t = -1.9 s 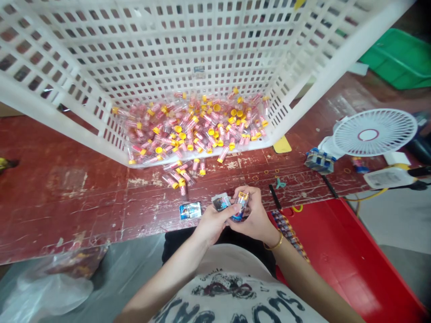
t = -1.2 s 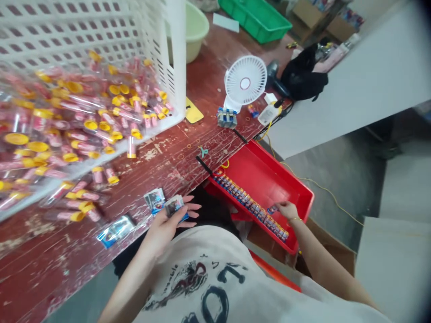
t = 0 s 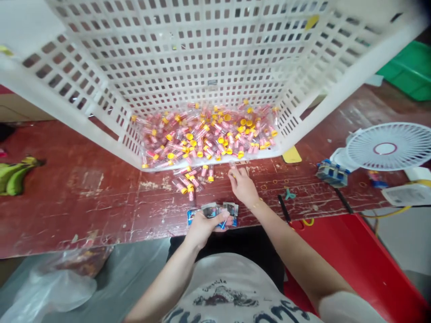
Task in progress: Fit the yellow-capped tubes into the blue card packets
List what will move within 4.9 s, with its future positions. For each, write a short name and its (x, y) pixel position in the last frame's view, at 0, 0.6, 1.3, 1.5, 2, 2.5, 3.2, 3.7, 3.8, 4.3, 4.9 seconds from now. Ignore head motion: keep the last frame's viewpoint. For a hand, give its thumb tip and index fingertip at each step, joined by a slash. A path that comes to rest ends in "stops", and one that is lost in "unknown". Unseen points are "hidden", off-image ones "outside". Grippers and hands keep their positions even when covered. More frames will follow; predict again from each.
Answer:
stack of blue card packets: (213, 214) (222, 212) (231, 211) (231, 212) (232, 213) (250, 221) (250, 226) (203, 218) (202, 219) (208, 214) (218, 215)
yellow-capped tube: (234, 169) (240, 200) (244, 212) (246, 214) (247, 215) (312, 236) hidden hidden hidden hidden hidden
yellow-capped tube: (211, 174) (211, 174) (211, 174) (211, 174) (211, 174) (211, 174) (211, 174) (212, 178) (217, 179) (237, 175) (231, 204)
left hand: (230, 213)/(227, 212) (242, 220)/(235, 214) (244, 207)/(248, 208) (246, 213)/(248, 209) (248, 216)/(249, 214) (260, 220)/(263, 220) (264, 232)/(261, 226) (214, 217)/(216, 217) (214, 216)/(215, 215) (227, 218)/(223, 215) (233, 215)/(235, 212)
right hand: (231, 177)/(229, 174) (240, 201)/(237, 199) (233, 229)/(244, 201) (235, 229)/(246, 202) (236, 231)/(248, 204) (330, 237)/(326, 236) (366, 319)/(366, 313) (212, 182)/(209, 174) (216, 181)/(212, 176) (236, 179)/(239, 174) (234, 208)/(235, 200)

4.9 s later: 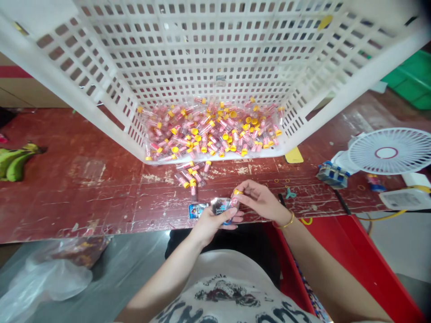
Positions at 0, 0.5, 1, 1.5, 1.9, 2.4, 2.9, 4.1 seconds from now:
stack of blue card packets: (221, 208) (230, 206) (238, 209) (256, 221) (249, 219) (193, 215) (206, 212) (212, 208)
yellow-capped tube: (234, 198) (245, 208) (263, 215) outside hidden hidden hidden hidden
yellow-capped tube: hidden hidden hidden hidden hidden (200, 179) (208, 178) (226, 198)
left hand: (237, 209)/(238, 207) (245, 206)/(246, 204) (252, 211)/(252, 210) (269, 225)/(266, 216) (261, 222)/(259, 216) (206, 214)/(206, 212) (218, 210)/(218, 208) (228, 207)/(229, 205)
right hand: (238, 202)/(239, 195) (233, 221)/(245, 198) (283, 212)/(283, 211) outside (367, 311)/(369, 310) (205, 184)/(202, 180) (217, 183)/(213, 175) (229, 198)/(233, 191)

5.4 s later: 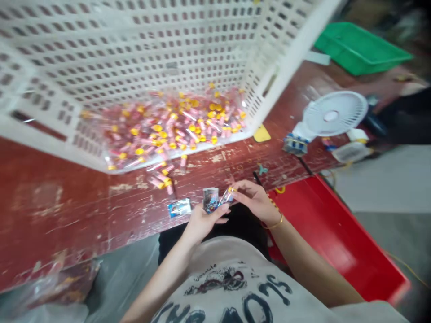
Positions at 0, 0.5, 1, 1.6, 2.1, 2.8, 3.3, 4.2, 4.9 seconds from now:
stack of blue card packets: (211, 199) (236, 204) (229, 204) (175, 209) (184, 203) (197, 196) (199, 201) (232, 228) (227, 220)
yellow-capped tube: (226, 197) (345, 286) hidden hidden hidden hidden hidden hidden hidden
yellow-capped tube: (183, 161) (183, 161) (183, 161) (188, 167) (215, 172) (211, 197) (218, 197) (334, 286) hidden
left hand: (227, 204)/(227, 199) (248, 206)/(244, 204) (238, 206)/(236, 202) (188, 203)/(190, 202) (205, 204)/(202, 208) (208, 188)/(215, 190) (214, 196)/(216, 192) (243, 230)/(242, 238) (238, 219)/(237, 215)
right hand: (236, 196)/(236, 192) (356, 267)/(354, 266) unknown

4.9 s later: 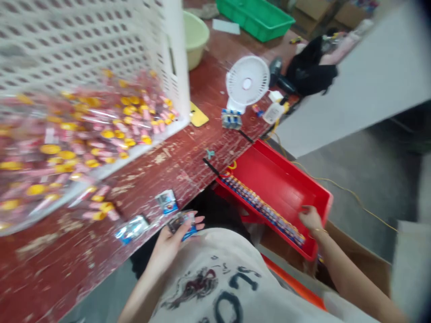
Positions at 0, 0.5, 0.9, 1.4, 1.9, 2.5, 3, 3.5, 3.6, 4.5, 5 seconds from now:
stack of blue card packets: (182, 223) (101, 256) (105, 242) (118, 229) (126, 220) (157, 217) (200, 228) (194, 230) (192, 227) (137, 227) (144, 217)
yellow-capped tube: (111, 213) (116, 216) (142, 184) (143, 193) (160, 198) (199, 183) hidden hidden hidden hidden hidden
yellow-capped tube: hidden hidden hidden hidden hidden hidden hidden hidden hidden (167, 135) (152, 186)
left hand: (190, 218)/(194, 213) (112, 244)/(123, 237) (114, 230)/(125, 224) (138, 218)/(143, 216) (140, 208)/(152, 202) (163, 207)/(174, 201) (213, 227)/(212, 226) (206, 228)/(208, 224) (200, 225)/(202, 222) (146, 216)/(156, 211) (159, 209)/(164, 209)
right hand: (300, 206)/(302, 207) (101, 224)/(100, 218) (123, 194)/(123, 177) (118, 202)/(126, 190) (145, 225)/(141, 196) (204, 177)/(207, 174) unknown

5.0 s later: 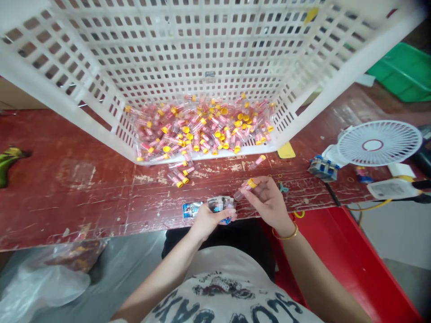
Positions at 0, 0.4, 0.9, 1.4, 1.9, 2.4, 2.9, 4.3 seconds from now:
stack of blue card packets: (219, 206) (217, 205) (225, 208) (225, 208) (224, 201) (228, 203) (231, 204) (270, 231)
yellow-capped tube: (245, 189) (273, 177) (310, 188) (249, 193) (237, 209) (243, 211) (246, 212) hidden
left hand: (236, 210)/(233, 210) (233, 205)/(229, 204) (239, 208)/(239, 206) (245, 216)/(239, 215) (241, 200)/(243, 202) (247, 211)/(246, 207) (250, 212)/(248, 205) (286, 236)/(277, 228)
right hand: (246, 194)/(254, 187) (275, 176)/(282, 175) (309, 186)/(321, 187) (251, 199)/(255, 190) (233, 224)/(239, 199) (230, 225)/(243, 201) (232, 226)/(247, 202) unknown

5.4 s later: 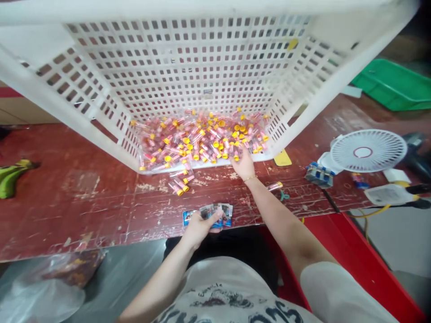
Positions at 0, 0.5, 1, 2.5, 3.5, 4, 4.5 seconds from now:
stack of blue card packets: (211, 214) (214, 211) (218, 210) (259, 224) (245, 223) (225, 211) (218, 211)
yellow-capped tube: (237, 154) (245, 188) (232, 206) (391, 301) hidden hidden hidden
yellow-capped tube: (275, 187) (275, 187) (275, 187) (275, 187) (275, 187) (279, 181) (264, 182)
left hand: (225, 211)/(223, 213) (230, 217)/(226, 214) (234, 212)/(234, 212) (272, 227)/(270, 224) (258, 223)/(254, 221) (240, 212)/(236, 213) (233, 209)/(231, 209)
right hand: (234, 157)/(236, 150) (247, 189)/(252, 181) (237, 198)/(241, 195) (389, 290)/(394, 300) (314, 230)/(316, 229) (270, 180)/(278, 175) (262, 179)/(267, 174)

